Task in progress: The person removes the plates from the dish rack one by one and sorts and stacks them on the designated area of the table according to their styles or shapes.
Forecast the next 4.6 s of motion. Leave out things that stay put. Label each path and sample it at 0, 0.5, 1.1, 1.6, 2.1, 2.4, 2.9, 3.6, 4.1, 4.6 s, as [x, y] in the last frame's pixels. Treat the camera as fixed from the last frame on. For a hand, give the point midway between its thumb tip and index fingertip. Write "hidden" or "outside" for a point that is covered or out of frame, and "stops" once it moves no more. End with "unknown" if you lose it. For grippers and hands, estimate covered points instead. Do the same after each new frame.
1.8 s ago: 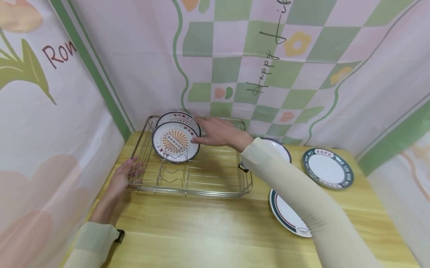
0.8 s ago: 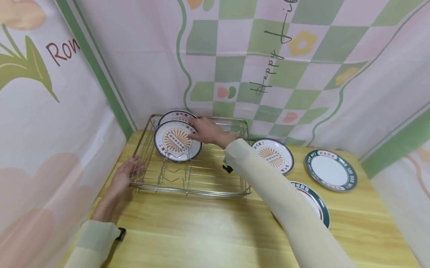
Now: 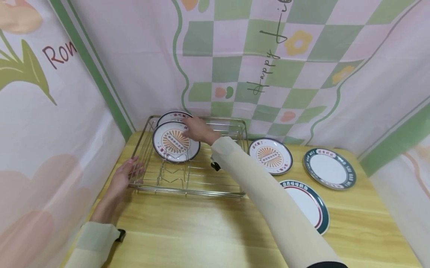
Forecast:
white plate with orange sunburst: [176, 142] [176, 143] [179, 139] [188, 128] [208, 116] [229, 108] [264, 108] [285, 124] [286, 138] [284, 146]
right hand: [191, 130] [192, 133] [197, 130] [209, 121] [229, 110] [252, 104] [288, 104] [309, 120] [310, 135] [307, 146]

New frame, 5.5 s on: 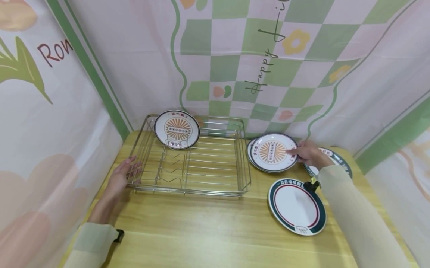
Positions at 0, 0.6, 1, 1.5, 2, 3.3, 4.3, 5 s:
white plate with orange sunburst: [274, 152] [274, 152] [272, 153] [268, 154] stops
right hand: [296, 153] [297, 155] [297, 156] [296, 160] [296, 160] [254, 123] [208, 118] [197, 120]

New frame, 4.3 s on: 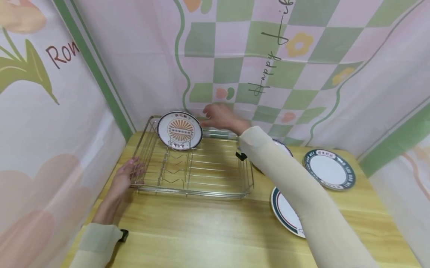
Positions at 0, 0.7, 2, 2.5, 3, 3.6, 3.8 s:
white plate with orange sunburst: [180, 131] [180, 131] [179, 130] [183, 127] [199, 119] [222, 113] hidden
right hand: [211, 119] [200, 121] [203, 125] [207, 120] [223, 111] [249, 107] unknown

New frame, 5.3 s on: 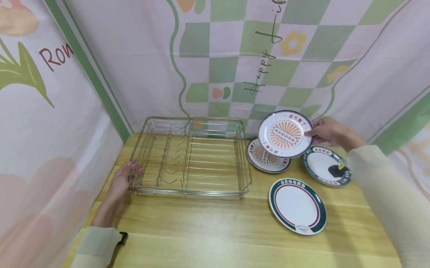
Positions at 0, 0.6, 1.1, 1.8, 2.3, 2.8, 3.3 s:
white plate with orange sunburst: [286, 134] [281, 149] [276, 153] [274, 153] [272, 153] [270, 154] hidden
right hand: [313, 136] [308, 151] [302, 155] [299, 157] [299, 158] [298, 162] unknown

